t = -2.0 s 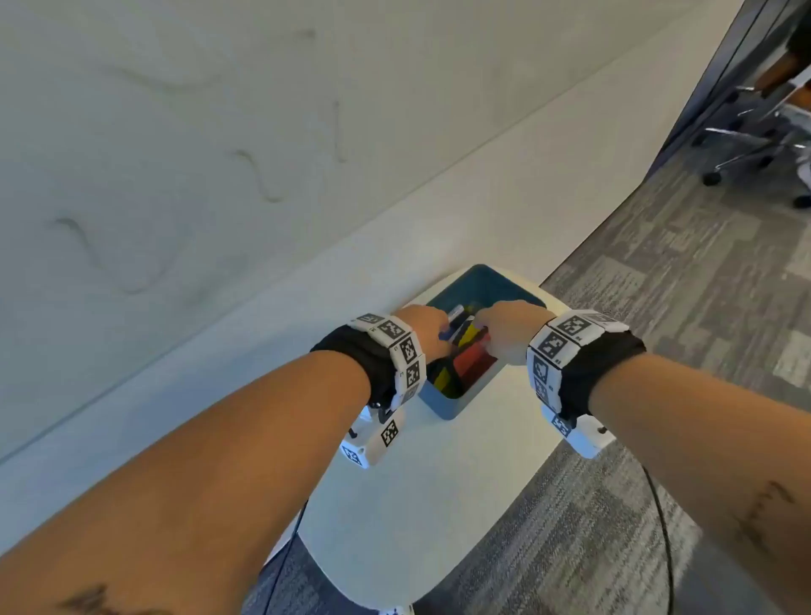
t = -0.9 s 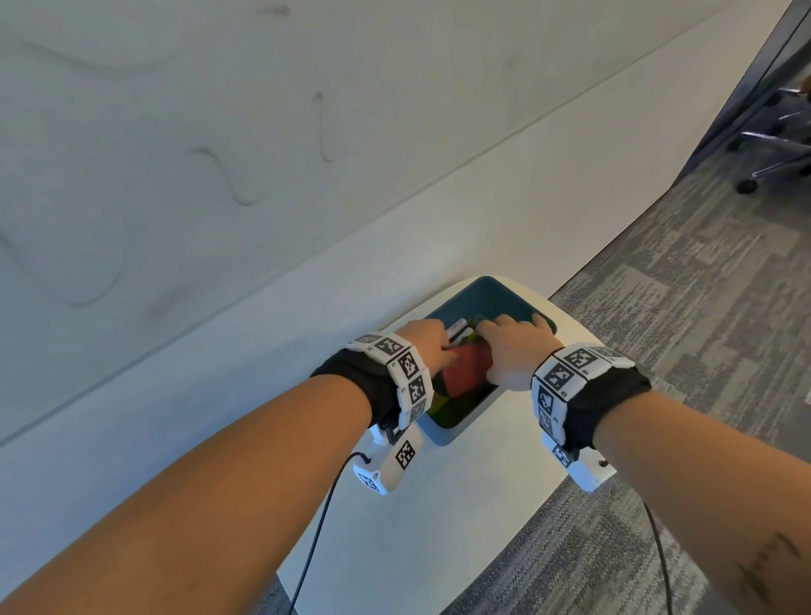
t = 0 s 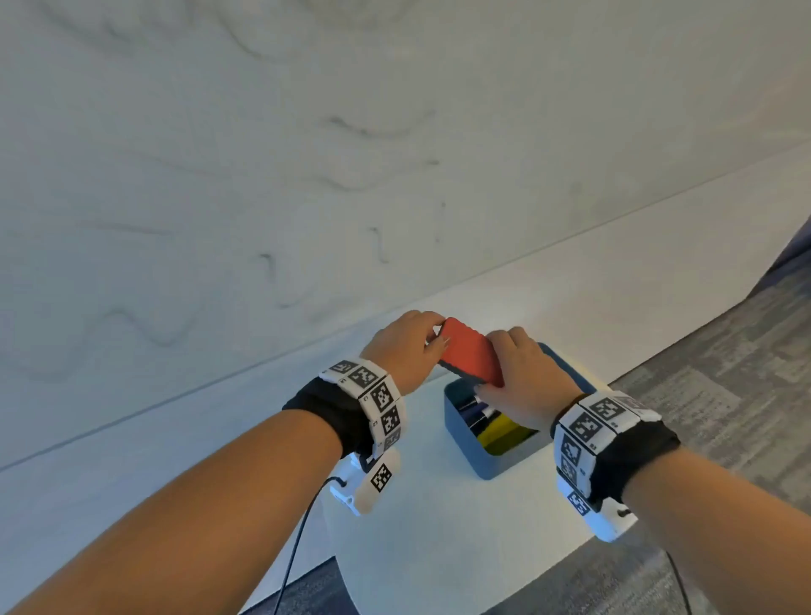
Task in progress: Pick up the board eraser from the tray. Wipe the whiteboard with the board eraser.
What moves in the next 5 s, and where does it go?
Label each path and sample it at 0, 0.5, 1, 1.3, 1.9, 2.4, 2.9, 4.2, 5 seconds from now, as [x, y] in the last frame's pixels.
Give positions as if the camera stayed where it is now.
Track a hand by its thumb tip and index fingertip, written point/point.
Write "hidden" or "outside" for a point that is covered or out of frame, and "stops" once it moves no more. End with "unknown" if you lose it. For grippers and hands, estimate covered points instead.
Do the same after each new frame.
red board eraser: [471, 351] [328, 274] [146, 65] outside outside outside outside outside outside
left hand: [445, 332]/[447, 320] [285, 248]/[292, 222] outside outside outside outside outside outside outside
right hand: [472, 385]/[480, 347] [341, 320]/[354, 262] [206, 164]/[228, 70] outside outside outside outside [351, 16]/outside outside

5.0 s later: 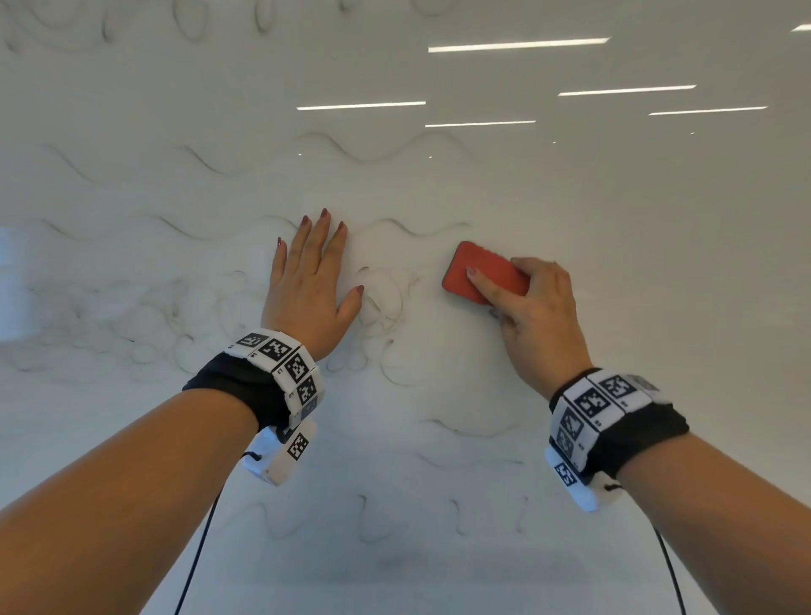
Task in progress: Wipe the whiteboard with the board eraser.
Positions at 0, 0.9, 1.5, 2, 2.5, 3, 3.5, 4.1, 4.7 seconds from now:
red board eraser: [485, 276] [424, 409] [475, 337] [447, 376] [454, 481] [501, 414] [449, 529] [484, 461] [498, 493]
left hand: [356, 283]/[338, 225] [343, 288]/[329, 231] [357, 294]/[342, 239] [360, 321]/[348, 265] [379, 350]/[365, 296] [392, 356]/[376, 302] [394, 355]/[377, 302] [404, 360]/[387, 306] [421, 379]/[413, 323]
right hand: [505, 303]/[480, 269] [454, 432]/[412, 409] [496, 362]/[469, 331] [476, 397]/[441, 372] [481, 499]/[444, 484] [517, 440]/[496, 409] [482, 548]/[441, 538] [504, 483]/[477, 457] [521, 515]/[498, 478]

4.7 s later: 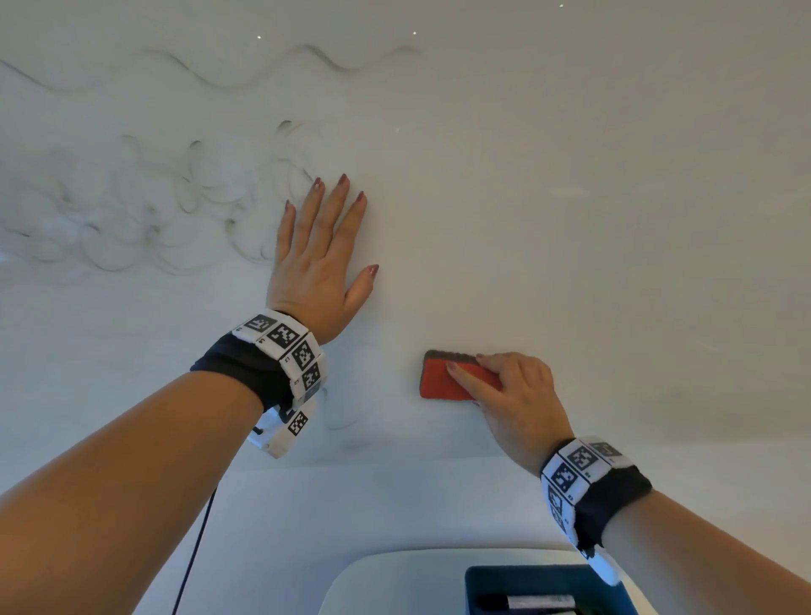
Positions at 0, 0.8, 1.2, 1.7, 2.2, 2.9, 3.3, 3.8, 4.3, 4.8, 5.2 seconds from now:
red board eraser: [460, 377] [450, 279] [417, 358] [466, 251] [348, 315] [344, 321] [313, 405] [342, 366] [313, 246] [314, 407] [298, 273]
left hand: [370, 262]/[355, 195] [374, 270]/[358, 204] [372, 270]/[355, 206] [344, 253]/[325, 187] [285, 229]/[268, 165] [287, 230]/[269, 167] [285, 229]/[270, 168] [284, 232]/[270, 170] [228, 202]/[210, 141] [227, 203]/[211, 143] [217, 201]/[209, 141]
right hand: [485, 396]/[459, 361] [472, 309]/[448, 266] [453, 373]/[410, 349] [485, 282]/[469, 235] [382, 342]/[340, 306] [374, 346]/[335, 314] [349, 414]/[308, 402] [374, 383]/[329, 360] [338, 279]/[305, 235] [345, 414]/[304, 404] [325, 299]/[290, 264]

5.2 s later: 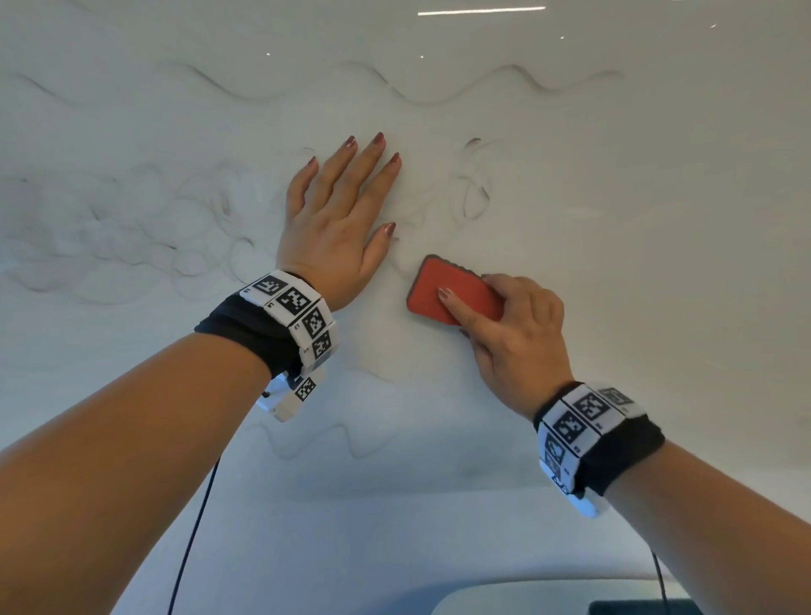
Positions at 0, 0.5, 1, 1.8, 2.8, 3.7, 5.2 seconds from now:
red board eraser: [454, 293] [403, 379] [443, 384] [460, 180] [507, 248] [488, 214] [545, 97]
left hand: [385, 217]/[386, 156] [384, 224]/[386, 163] [384, 226]/[385, 163] [367, 214]/[363, 151] [367, 216]/[363, 153] [368, 218]/[365, 154] [366, 211]/[365, 147]
right hand: [474, 320]/[454, 284] [434, 397]/[391, 375] [472, 394]/[432, 377] [477, 213]/[461, 161] [519, 280]/[506, 235] [501, 249]/[487, 202] [542, 150]/[548, 85]

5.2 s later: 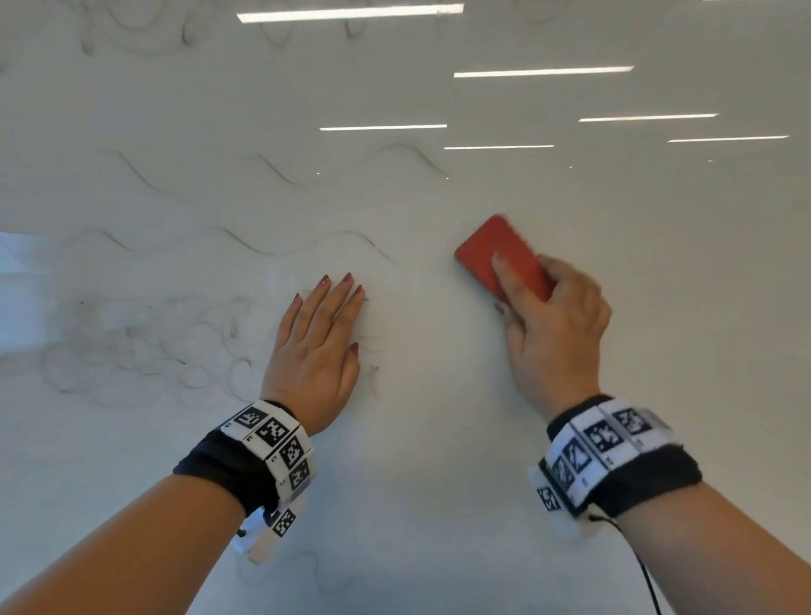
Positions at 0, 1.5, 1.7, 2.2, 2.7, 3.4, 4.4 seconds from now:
red board eraser: [504, 262] [438, 169] [408, 176] [392, 306] [347, 222] [371, 280] [309, 259]
left hand: [351, 344]/[355, 290] [288, 338]/[289, 284] [290, 338]/[291, 285] [291, 341]/[291, 287] [287, 346]/[280, 288] [287, 347]/[280, 288] [250, 339]/[244, 280]
right hand: [505, 302]/[505, 255] [442, 218]/[443, 159] [417, 226]/[411, 168] [403, 345]/[391, 299] [355, 267]/[346, 215] [384, 319]/[370, 271] [324, 303]/[308, 253]

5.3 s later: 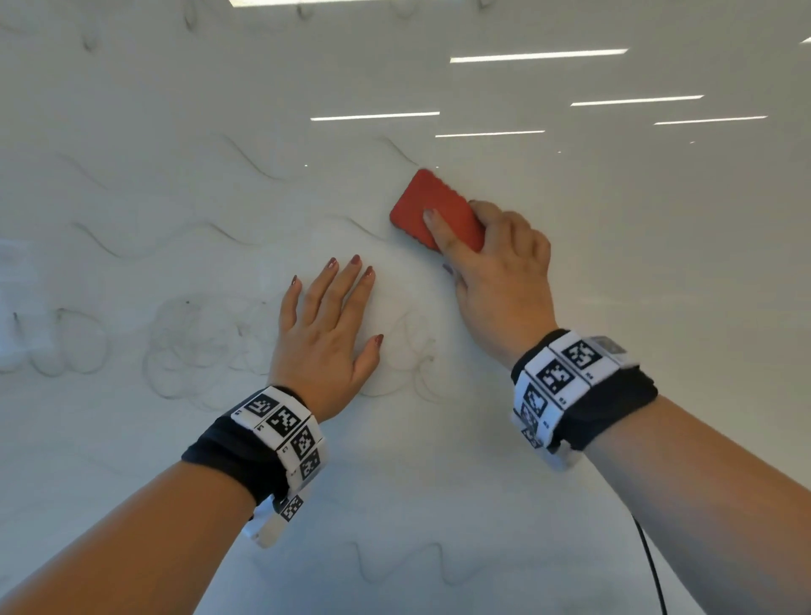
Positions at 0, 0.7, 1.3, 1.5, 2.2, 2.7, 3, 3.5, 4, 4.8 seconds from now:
red board eraser: [437, 214] [463, 332] [452, 499] [469, 430] [430, 511] [405, 505] [445, 559] [423, 583] [448, 521] [429, 499]
left hand: [374, 333]/[362, 272] [374, 332]/[362, 273] [374, 347]/[362, 289] [373, 347]/[361, 289] [374, 347]/[361, 291] [374, 346]/[361, 290] [378, 357]/[369, 301] [379, 440]/[366, 383] [384, 450]/[371, 393] [365, 441]/[355, 383]
right hand: [454, 262]/[439, 209] [485, 375]/[464, 330] [492, 523]/[446, 499] [501, 456]/[466, 430] [468, 535]/[423, 512] [448, 532]/[400, 509] [490, 574]/[442, 561] [468, 598]/[421, 586] [486, 543]/[439, 523] [462, 522]/[422, 500]

